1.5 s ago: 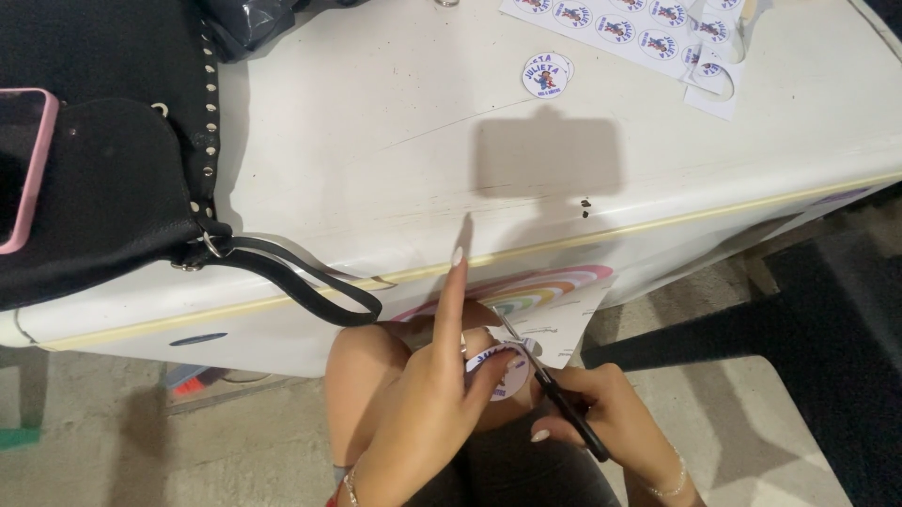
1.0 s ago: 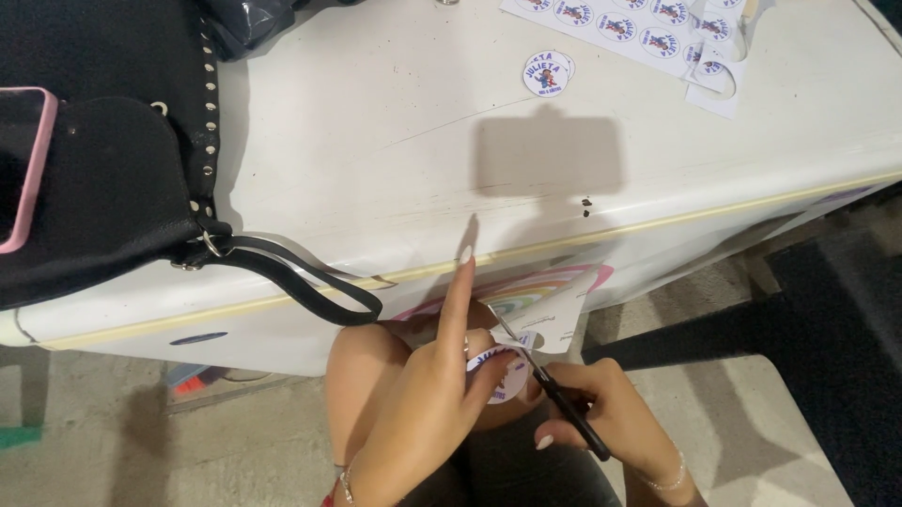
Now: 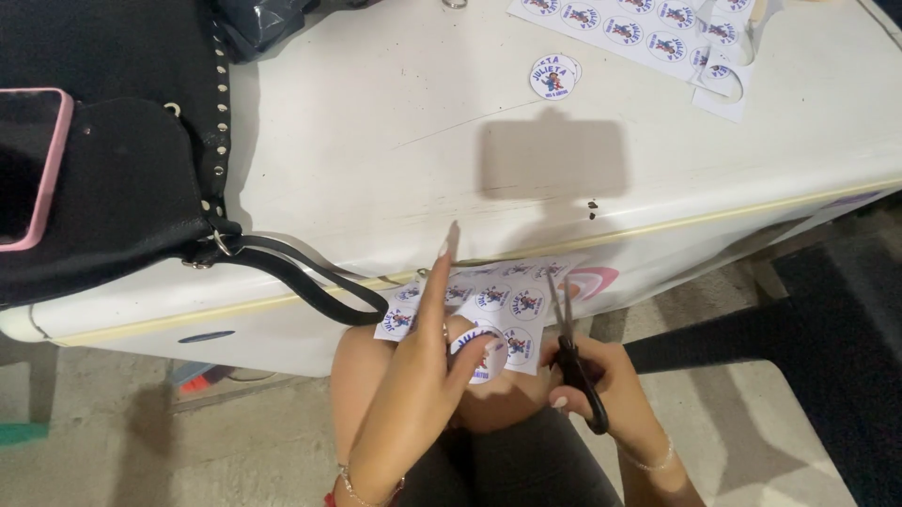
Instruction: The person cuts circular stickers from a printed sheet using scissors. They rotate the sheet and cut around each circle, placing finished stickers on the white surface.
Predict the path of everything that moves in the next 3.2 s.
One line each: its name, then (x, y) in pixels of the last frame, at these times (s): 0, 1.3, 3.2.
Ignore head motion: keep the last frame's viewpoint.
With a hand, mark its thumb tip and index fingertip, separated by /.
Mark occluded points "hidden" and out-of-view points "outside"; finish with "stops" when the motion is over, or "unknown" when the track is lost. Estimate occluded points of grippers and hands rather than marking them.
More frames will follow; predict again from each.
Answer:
black-handled scissors: (571, 359) (658, 376) (586, 384)
printed sticker sheet: (486, 303) (544, 339) (375, 333)
round cut-out Julieta sticker: (478, 355) (527, 114) (527, 114)
left hand: (487, 344)/(444, 252) (449, 419)/(446, 394) (483, 420)/(462, 391)
right hand: (540, 392)/(547, 372) (623, 359)/(661, 356) (548, 404)/(562, 408)

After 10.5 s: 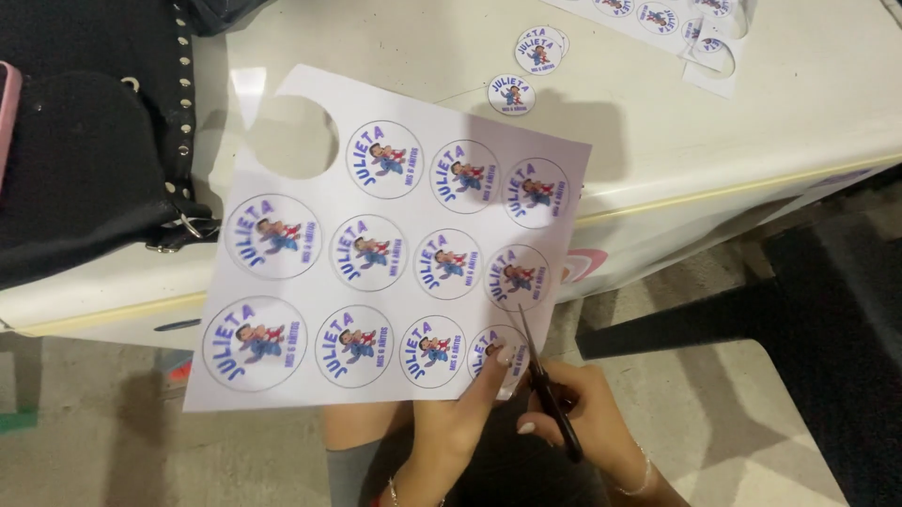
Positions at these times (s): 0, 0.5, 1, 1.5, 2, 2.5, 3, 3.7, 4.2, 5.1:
printed sticker sheet: (402, 256) (416, 254) (426, 250) (443, 241) (467, 234) (493, 222) (512, 214) (536, 221) (562, 225) (583, 242)
left hand: (506, 352)/(463, 296) (510, 357)/(470, 295) (507, 356)/(473, 297) (501, 357)/(479, 311) (498, 355)/(472, 303) (497, 352)/(474, 304) (502, 343)/(497, 340) (510, 344)/(505, 322) (507, 347)/(504, 329) (500, 341)/(488, 341)
right hand: (513, 422)/(523, 402) (515, 413)/(522, 404) (517, 410)/(531, 405) (517, 414)/(528, 403) (516, 416)/(531, 409) (518, 418)/(534, 412) (521, 412)/(523, 400) (525, 405)/(528, 397) (523, 406)/(530, 402) (541, 427)/(511, 415)

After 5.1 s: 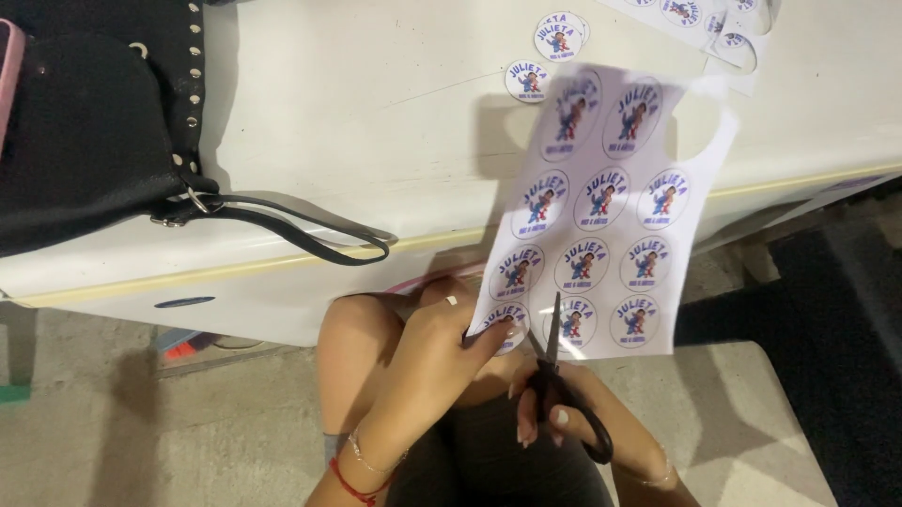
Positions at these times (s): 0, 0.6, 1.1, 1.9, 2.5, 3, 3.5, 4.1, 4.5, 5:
printed sticker sheet: (595, 228) (603, 241) (600, 238) (622, 239) (620, 248) (639, 269) (636, 259) (632, 261) (647, 275) (648, 275)
left hand: (507, 324)/(494, 325) (521, 336)/(523, 330) (518, 336)/(522, 332) (519, 323)/(510, 342) (509, 317)/(503, 335) (509, 322)/(500, 338) (510, 324)/(505, 326) (518, 328)/(521, 330) (518, 330)/(513, 339) (517, 330)/(502, 346)
right hand: (546, 409)/(514, 398) (533, 400)/(525, 387) (529, 393)/(534, 388) (527, 393)/(527, 382) (521, 399)/(525, 387) (523, 397)/(529, 386) (525, 396)/(532, 387) (536, 401)/(543, 397) (532, 402)/(548, 394) (533, 404)/(552, 397)

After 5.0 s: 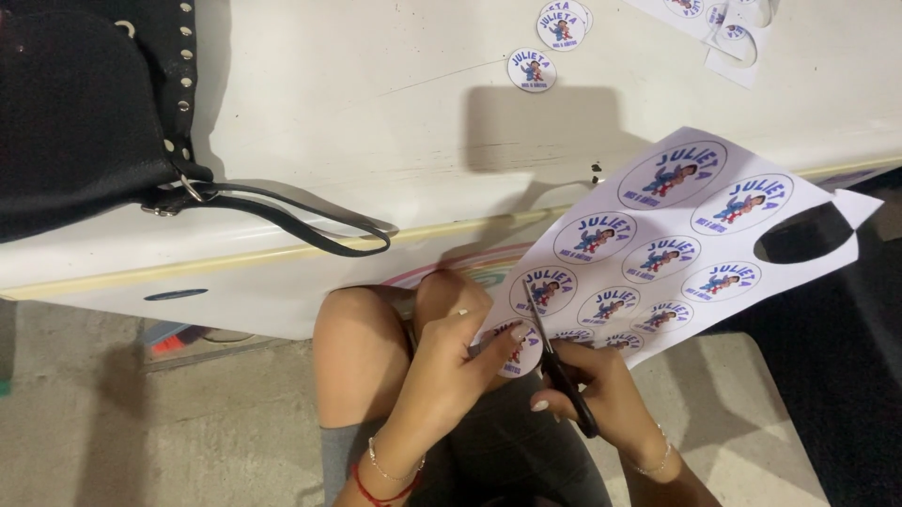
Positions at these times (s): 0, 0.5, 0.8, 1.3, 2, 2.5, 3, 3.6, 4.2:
printed sticker sheet: (648, 272) (665, 294) (649, 272) (657, 286) (671, 308) (655, 296) (656, 306) (665, 319) (662, 332)
left hand: (516, 326)/(501, 342) (505, 314)/(488, 343) (505, 319)/(490, 342) (502, 321)/(500, 338) (510, 321)/(471, 354) (521, 336)/(504, 355) (512, 328)/(482, 362) (512, 327)/(493, 357) (514, 328)/(494, 352)
right hand: (531, 400)/(549, 393) (532, 409)/(557, 397) (537, 414)/(551, 397) (531, 408)/(551, 394) (534, 414)/(545, 390) (524, 411)/(534, 392) (526, 408)/(527, 387) stops

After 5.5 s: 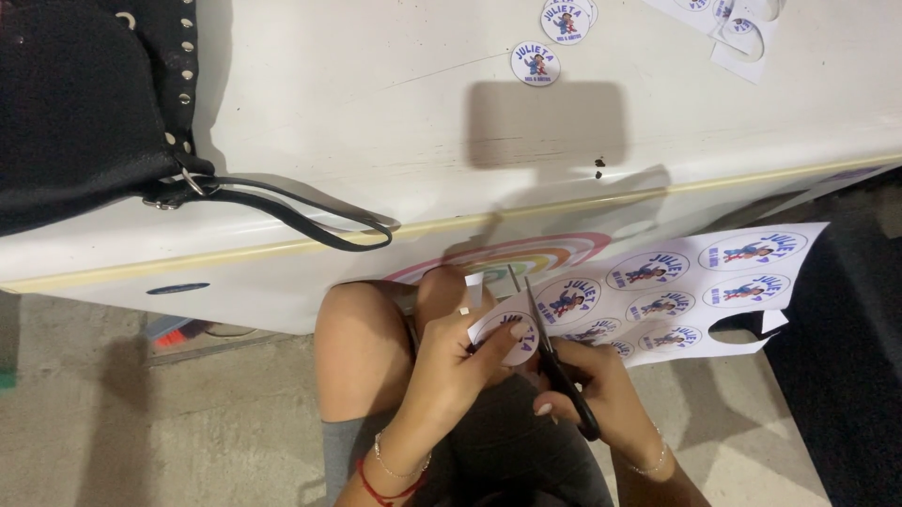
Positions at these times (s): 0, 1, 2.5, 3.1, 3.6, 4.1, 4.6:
printed sticker sheet: (655, 306) (655, 331) (642, 335) (642, 343) stops
left hand: (519, 324)/(500, 348) (518, 329)/(505, 338) (515, 323)/(509, 342) (519, 323)/(508, 343) (518, 323)/(503, 343) (520, 325)/(503, 328) (523, 332)/(490, 363)

